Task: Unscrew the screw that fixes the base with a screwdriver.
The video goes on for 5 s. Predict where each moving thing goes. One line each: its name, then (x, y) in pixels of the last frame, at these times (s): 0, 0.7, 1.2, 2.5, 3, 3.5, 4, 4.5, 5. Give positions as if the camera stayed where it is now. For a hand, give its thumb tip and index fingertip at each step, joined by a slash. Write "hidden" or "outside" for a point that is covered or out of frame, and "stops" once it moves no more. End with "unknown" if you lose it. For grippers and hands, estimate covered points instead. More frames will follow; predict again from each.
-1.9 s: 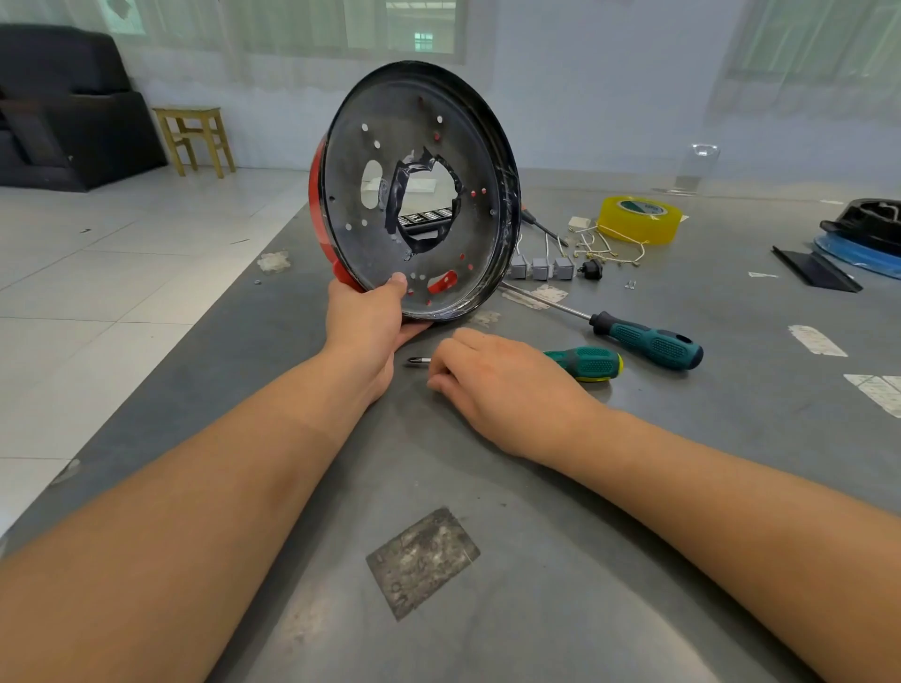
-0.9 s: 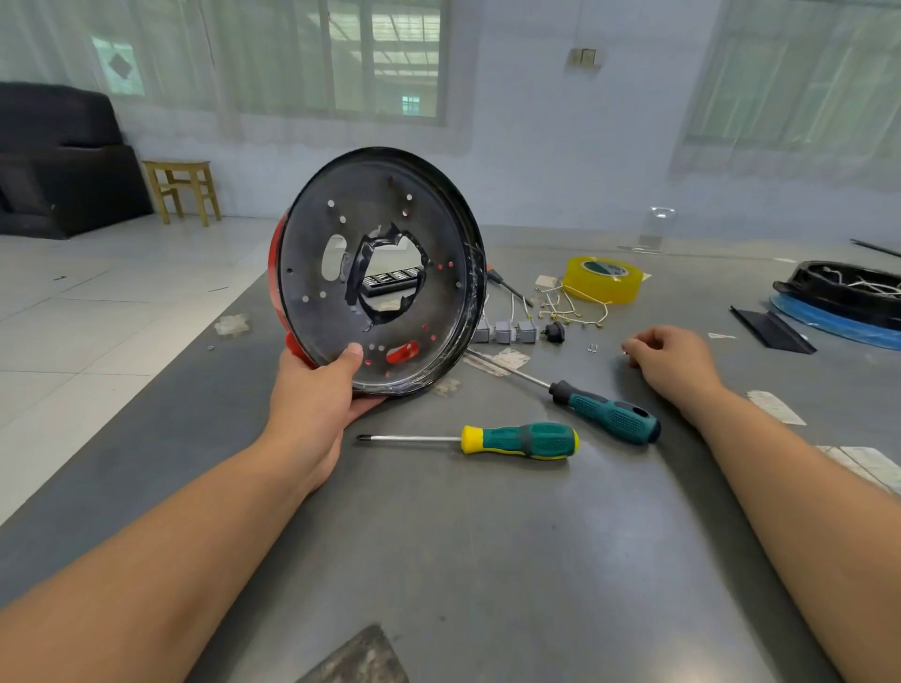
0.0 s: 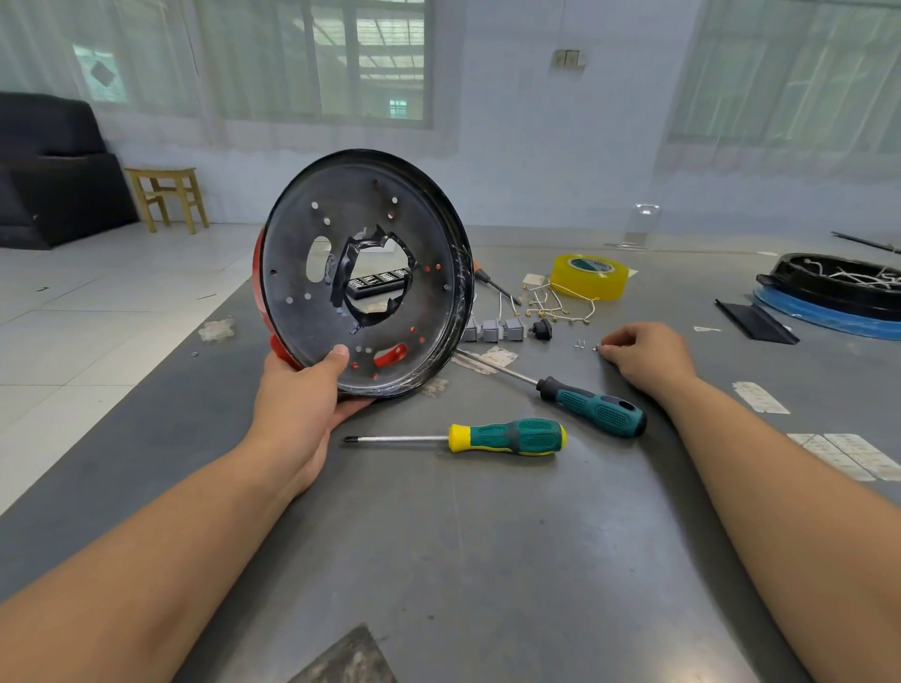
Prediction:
round black metal base plate: (366, 275) (367, 275) (371, 268) (347, 249) (343, 259) (320, 261) (357, 267) (379, 271) (395, 273)
red plastic ring: (260, 284) (262, 286) (280, 343) hidden hidden hidden hidden (273, 227) (293, 242)
green and yellow screwdriver: (472, 438) (472, 438) (472, 438) (472, 438) (459, 438) (463, 415) (459, 423) (457, 430) (451, 431)
small silver screw: hidden hidden hidden (415, 338) (402, 349) (378, 356) (382, 370) (380, 378) (386, 379)
left hand: (342, 347)/(323, 324) (340, 345)/(323, 325) (316, 323)/(322, 319) (345, 348)/(338, 337) (332, 348)/(330, 341) (299, 334)/(313, 338) (311, 337)/(309, 328) (342, 357)/(310, 319) (348, 353)/(312, 322)
right hand: (605, 346)/(601, 347) (597, 332)/(595, 328) (514, 294)/(520, 292) (503, 356)/(503, 363) (466, 436)/(499, 424) (468, 421)/(482, 400) (461, 422)/(479, 409) (454, 419)/(479, 419) (456, 408)/(467, 450)

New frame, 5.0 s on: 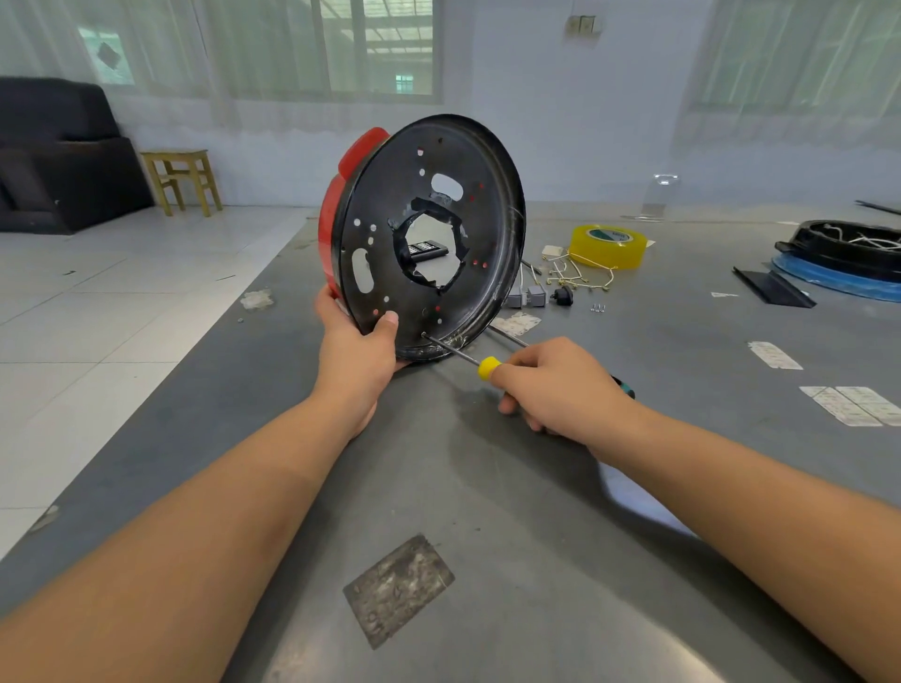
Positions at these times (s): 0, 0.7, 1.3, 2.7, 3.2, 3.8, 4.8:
round black metal base plate: (428, 239) (416, 236) (406, 239) stops
red plastic ring: (335, 211) (324, 216) (308, 224) stops
green and yellow screwdriver: (494, 370) (492, 352) (498, 354) (503, 328) (505, 328) (506, 326) (515, 318)
left hand: (386, 315)/(352, 286) (391, 315)/(356, 289) (372, 300)/(345, 296) stops
right hand: (490, 360)/(500, 398) (537, 367)/(515, 346) (506, 357)/(491, 333) (530, 330)/(534, 291) (535, 318)/(543, 291) (529, 315)/(548, 291) (547, 304)/(554, 281)

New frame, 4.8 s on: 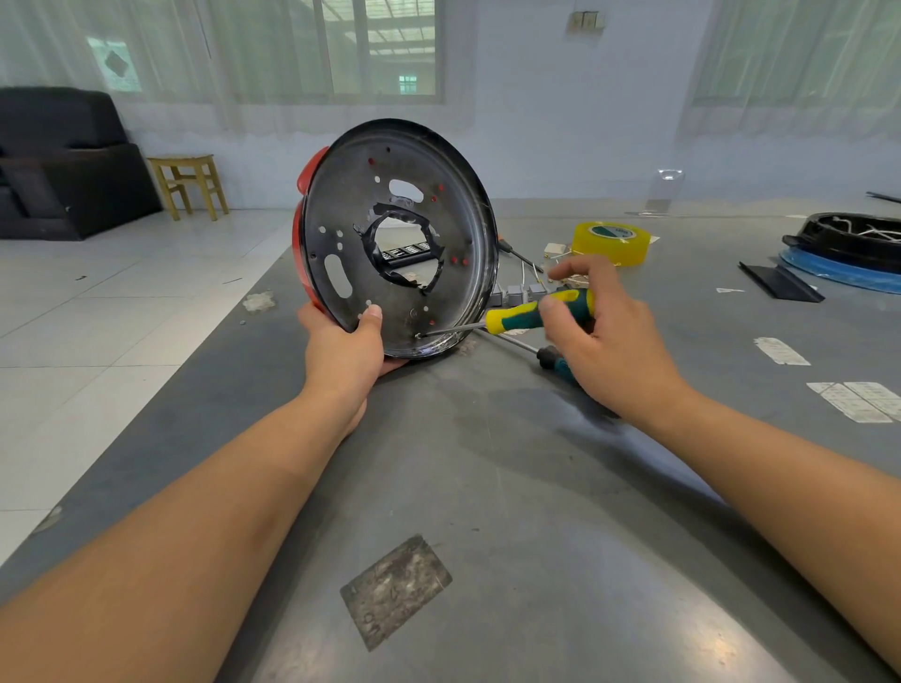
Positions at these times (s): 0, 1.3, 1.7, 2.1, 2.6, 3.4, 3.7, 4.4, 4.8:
green and yellow screwdriver: (514, 317) (531, 315) (494, 371) (480, 408) (480, 416) stops
right hand: (544, 302)/(551, 279) (559, 323)/(562, 291) (533, 372)/(525, 341) (513, 417)/(495, 395) (421, 334)/(444, 332) (422, 328)/(435, 336) (435, 315)/(438, 323) (634, 305)/(627, 299) (607, 300)/(607, 296)

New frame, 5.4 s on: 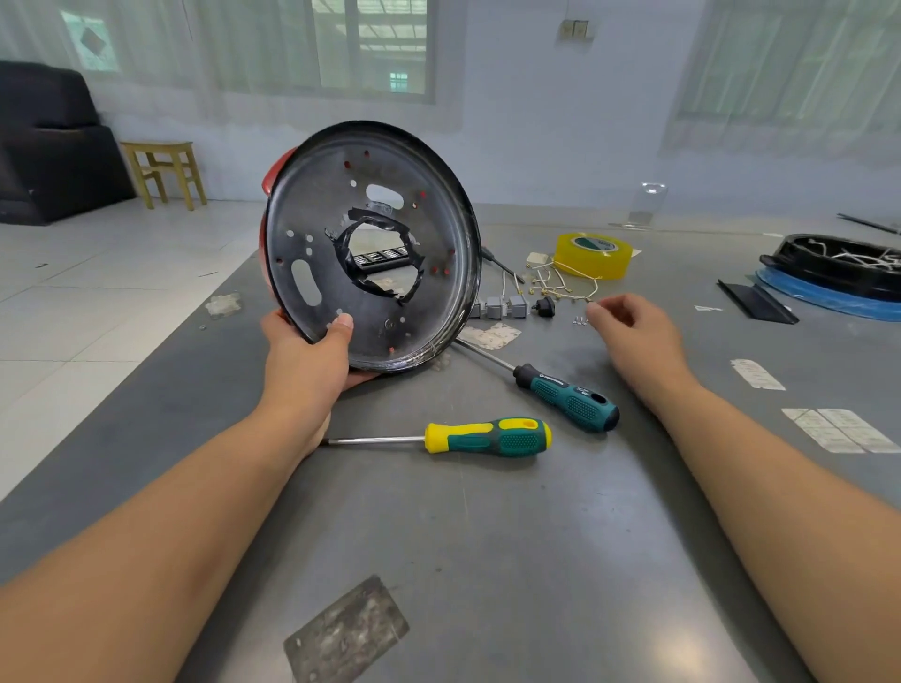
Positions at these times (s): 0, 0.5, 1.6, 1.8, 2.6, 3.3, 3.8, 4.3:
round black metal base plate: (373, 248) (356, 237) (368, 271) (387, 281) (412, 336) (510, 323) (506, 319) (556, 274)
red plastic ring: (266, 228) (223, 207) hidden hidden (280, 395) (258, 296) (220, 406) (183, 435)
green and yellow screwdriver: (453, 438) (453, 438) (672, 401) (671, 401) (804, 492) stops
teal and black screwdriver: (546, 387) (521, 389) (665, 378) (804, 473) (750, 443) stops
left hand: (342, 313)/(310, 305) (332, 315)/(299, 309) (335, 351)/(313, 326) (342, 355)/(320, 331) (252, 305)/(320, 360) (306, 363)/(269, 292) (332, 450)/(286, 442) (509, 429)/(488, 309)
right hand: (588, 304)/(590, 310) (520, 374)/(510, 367) (654, 394)/(678, 392) (633, 391)/(673, 366) (444, 441)/(422, 391) (529, 414)/(499, 368) (533, 411)/(500, 365) (576, 336)/(580, 294)

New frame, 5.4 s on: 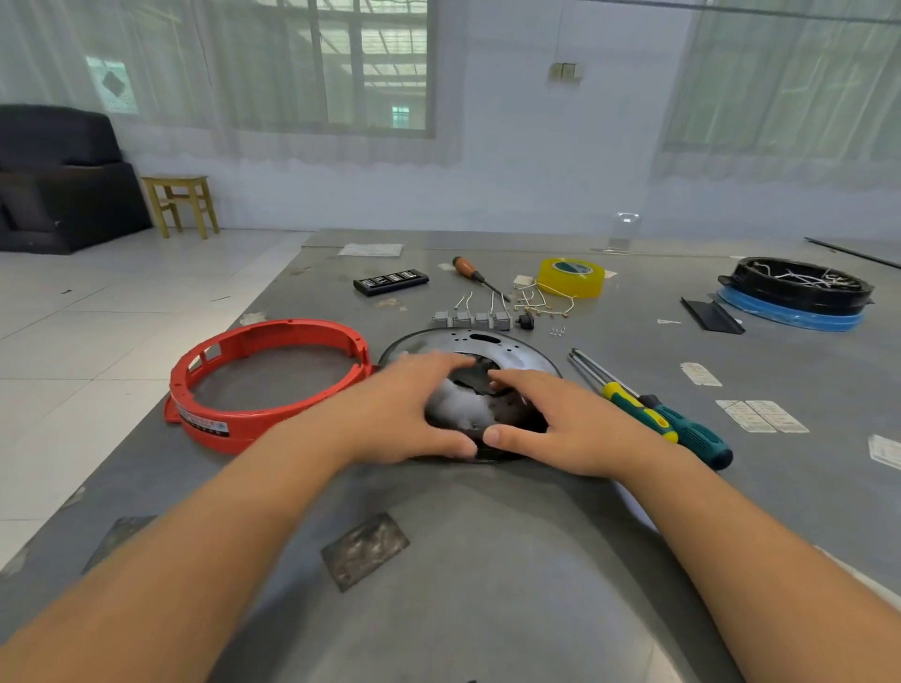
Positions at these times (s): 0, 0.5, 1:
left hand: (474, 443)/(474, 357) (324, 423)/(326, 391) (345, 444)/(342, 397)
right hand: (488, 431)/(488, 371) (473, 442)/(471, 380) (463, 432)/(468, 378)

